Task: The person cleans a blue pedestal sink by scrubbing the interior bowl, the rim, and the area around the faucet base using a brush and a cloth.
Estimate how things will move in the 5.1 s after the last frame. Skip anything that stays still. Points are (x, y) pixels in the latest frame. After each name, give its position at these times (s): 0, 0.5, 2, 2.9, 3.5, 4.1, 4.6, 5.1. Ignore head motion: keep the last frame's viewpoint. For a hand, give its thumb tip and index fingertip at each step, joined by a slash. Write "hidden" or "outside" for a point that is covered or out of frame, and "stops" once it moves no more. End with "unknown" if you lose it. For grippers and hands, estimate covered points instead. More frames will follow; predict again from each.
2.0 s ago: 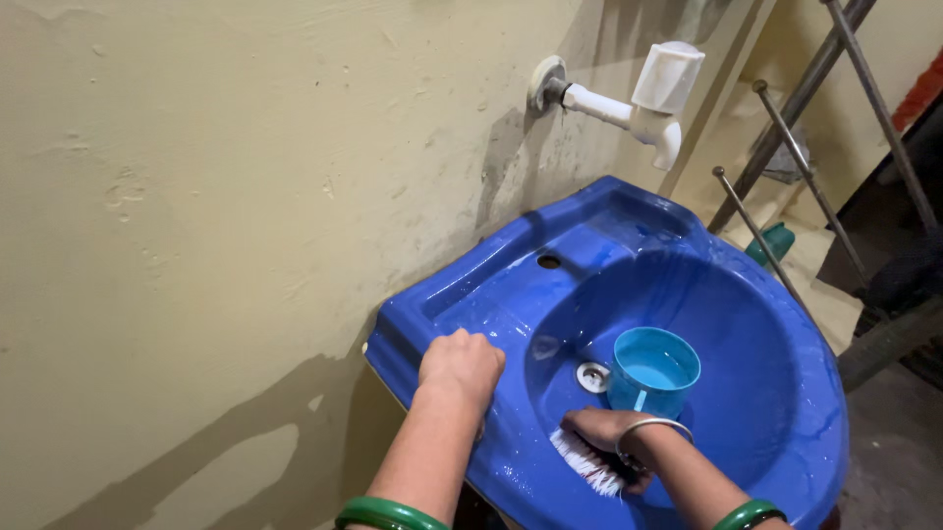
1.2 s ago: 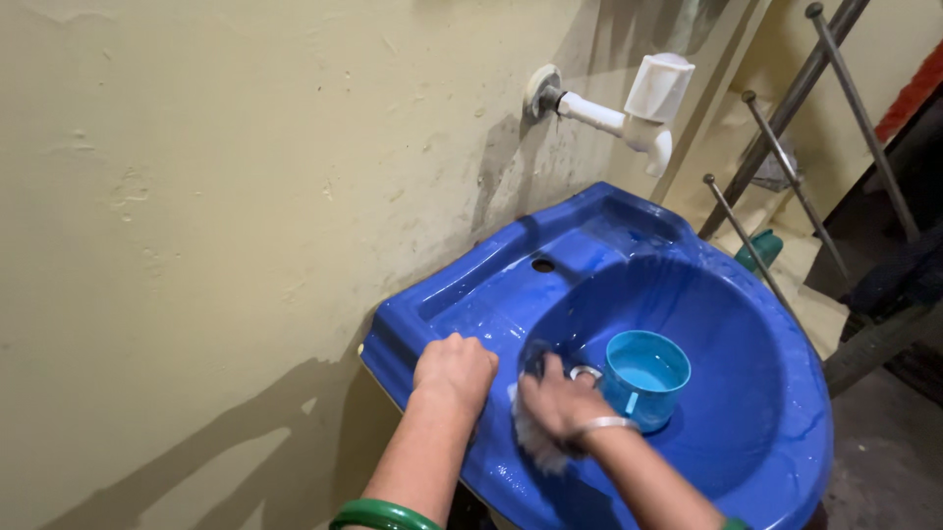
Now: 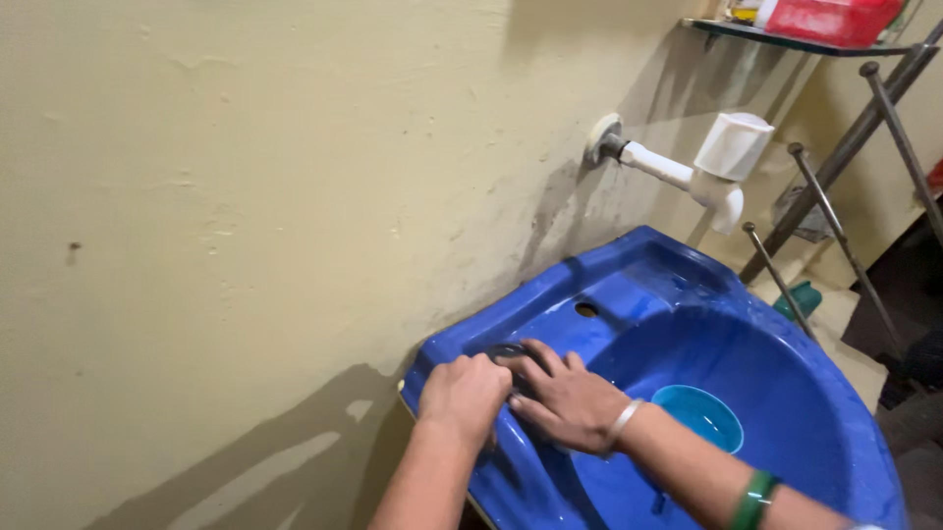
black scrub brush with white bristles: (526, 387) (523, 372) (534, 400) (528, 365) (567, 346) (548, 355) (568, 318) (555, 330)
left hand: (476, 433)/(483, 402) (483, 406)/(492, 392) (476, 380)/(494, 355) (475, 336)/(494, 311) (498, 328)/(511, 309) (508, 334)/(520, 307) (494, 303)/(505, 294) (497, 309)/(515, 287)
right hand: (516, 406)/(504, 363) (510, 390)/(498, 350) (521, 430)/(523, 373) (522, 382)/(503, 348) (549, 363)/(531, 329) (534, 379)/(514, 346) (558, 302)/(561, 270) (534, 342)/(533, 298)

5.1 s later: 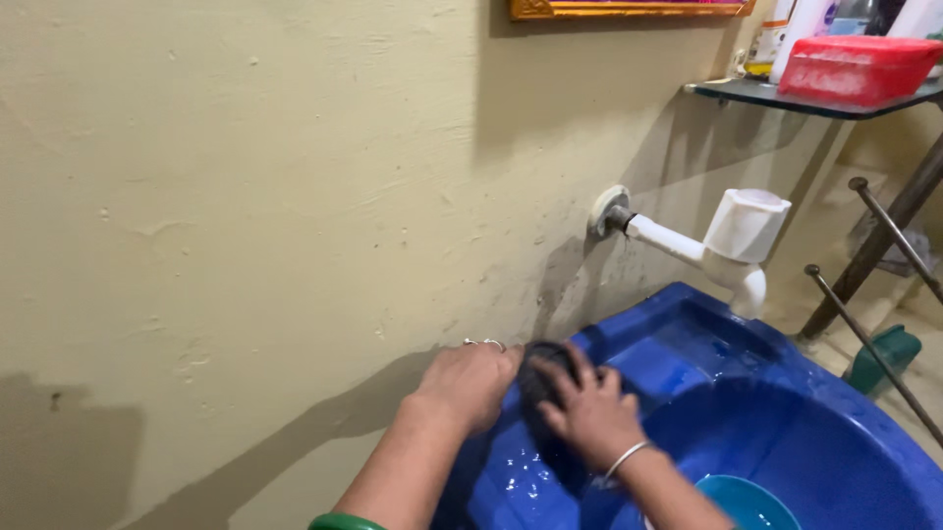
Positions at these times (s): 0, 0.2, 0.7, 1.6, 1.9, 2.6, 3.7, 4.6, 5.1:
black scrub brush with white bristles: (557, 400) (537, 424) (555, 435) (717, 476) (749, 493) (728, 472) (594, 404) (598, 388) (583, 386)
left hand: (486, 386)/(507, 360) (491, 395)/(509, 368) (505, 407)/(529, 370) (739, 437)/(667, 412) (753, 460)/(694, 433) (657, 423)/(623, 386) (517, 386)/(528, 381) (516, 391)/(531, 376) (505, 403)/(538, 360)
right hand: (535, 415)/(533, 364) (517, 444)/(515, 393) (534, 448)/(536, 397) (716, 459)/(734, 436) (738, 506)/(787, 444) (715, 462)/(734, 415) (585, 436)/(574, 380) (575, 405)/(588, 356) (576, 381)/(605, 350)

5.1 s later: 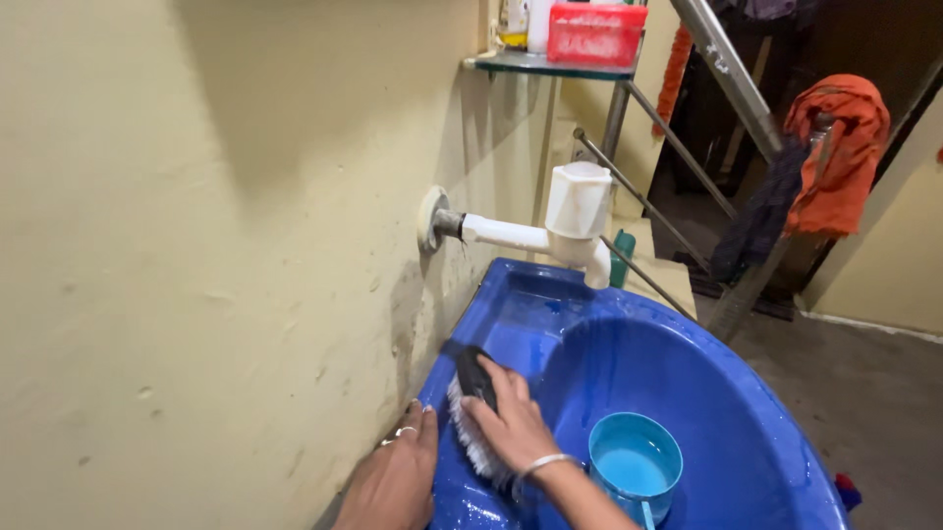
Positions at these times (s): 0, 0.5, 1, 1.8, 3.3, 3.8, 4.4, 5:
black scrub brush with white bristles: (477, 409) (481, 412) (477, 416) (465, 498) (495, 517) outside outside outside
left hand: (407, 476)/(422, 407) (426, 416)/(440, 343) (425, 426)/(437, 355) (434, 468)/(440, 372) outside/(385, 502) outside/(406, 459) outside/(407, 444) outside/(405, 443)
right hand: (470, 409)/(482, 360) (457, 419)/(474, 365) (451, 425)/(465, 368) outside/(453, 466) outside/(450, 499) outside outside outside

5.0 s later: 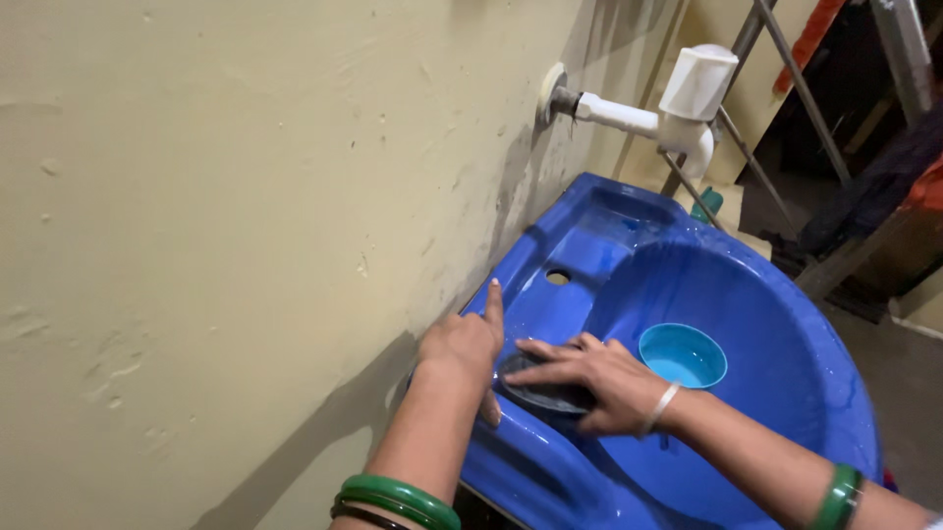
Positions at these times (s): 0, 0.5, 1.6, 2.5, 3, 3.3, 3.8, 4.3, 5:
black scrub brush with white bristles: (550, 386) (544, 385) (491, 343) (567, 238) (577, 219) (563, 231) (573, 228) (592, 205) (610, 206)
left hand: (487, 427)/(483, 277) (484, 430)/(488, 281) (457, 293)/(476, 234) (504, 293)/(513, 246) (512, 298)/(511, 238) (524, 294)/(504, 226) (533, 274)/(530, 237) (544, 267)/(548, 221) (525, 261)/(539, 221)
right hand: (592, 431)/(509, 376) (583, 434)/(510, 380) (490, 391)/(467, 331) (564, 270)/(546, 214) (556, 235)/(548, 187) (564, 258)/(544, 204) (574, 258)/(557, 205) (589, 230)/(576, 184) (591, 227)/(592, 186)

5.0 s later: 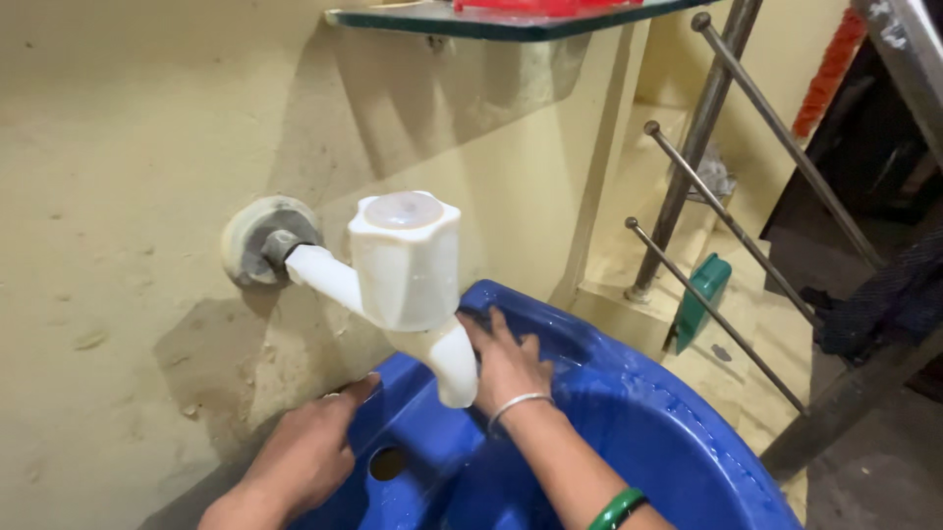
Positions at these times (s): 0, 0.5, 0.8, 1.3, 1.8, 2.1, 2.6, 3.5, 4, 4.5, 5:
black scrub brush with white bristles: (480, 346) (398, 442) (359, 497) (414, 424) (354, 477) (418, 412) (387, 453) (399, 437) (365, 481) (467, 374) (358, 486)
left hand: (328, 448)/(372, 375) (320, 450)/(356, 386) (317, 460)/(346, 397) (317, 460)/(349, 415) (316, 450)/(341, 413) (299, 519)/(345, 411) (292, 505)/(344, 411) (284, 490)/(334, 405) (302, 468)/(325, 438) (304, 444)/(336, 415) (330, 445)/(336, 429)
right hand: (446, 381)/(459, 316) (393, 491)/(376, 409) outside (371, 426)/(422, 372) (357, 440)/(405, 398) (434, 374)/(455, 339) (372, 409)/(418, 374) (396, 386)/(428, 355) (357, 444)/(399, 403) (466, 330)/(493, 318) (340, 467)/(371, 422)

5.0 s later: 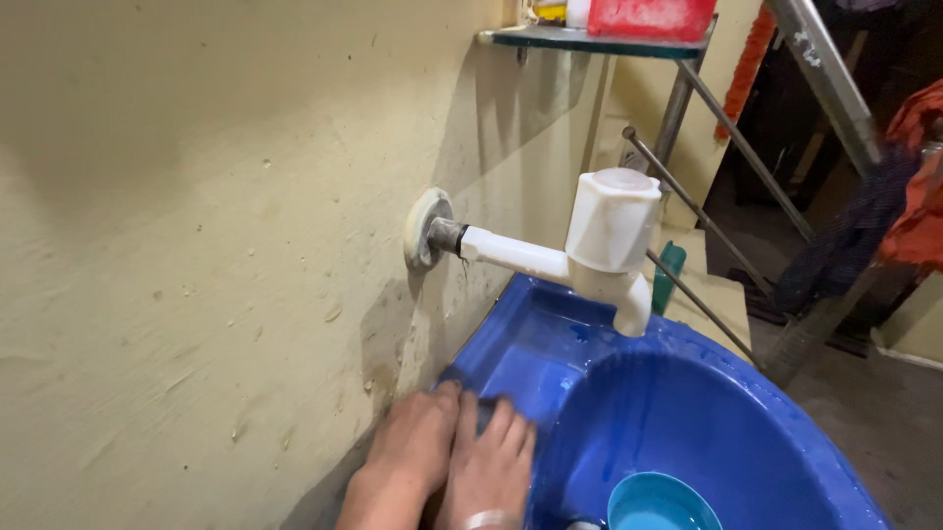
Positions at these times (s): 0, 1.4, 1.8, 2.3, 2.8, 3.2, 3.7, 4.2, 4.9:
black scrub brush with white bristles: (474, 442) (472, 454) (489, 409) (477, 422) (494, 424) (520, 362) (468, 457) (514, 370) (473, 445)
left hand: (455, 406)/(449, 396) (443, 423)/(451, 384) (432, 421)/(443, 381) (436, 437)/(433, 412) (429, 460)/(432, 389) (418, 454)/(426, 397) (419, 464)/(416, 402) (412, 458)/(420, 403) (429, 455)/(417, 394)
right hand: (454, 429)/(475, 388) (450, 438)/(471, 411) (486, 364)/(498, 344) (454, 400)/(481, 371) (483, 378)/(508, 345) (506, 314)/(527, 298) (446, 423)/(468, 378) (504, 324)/(529, 302) (431, 437)/(466, 373)

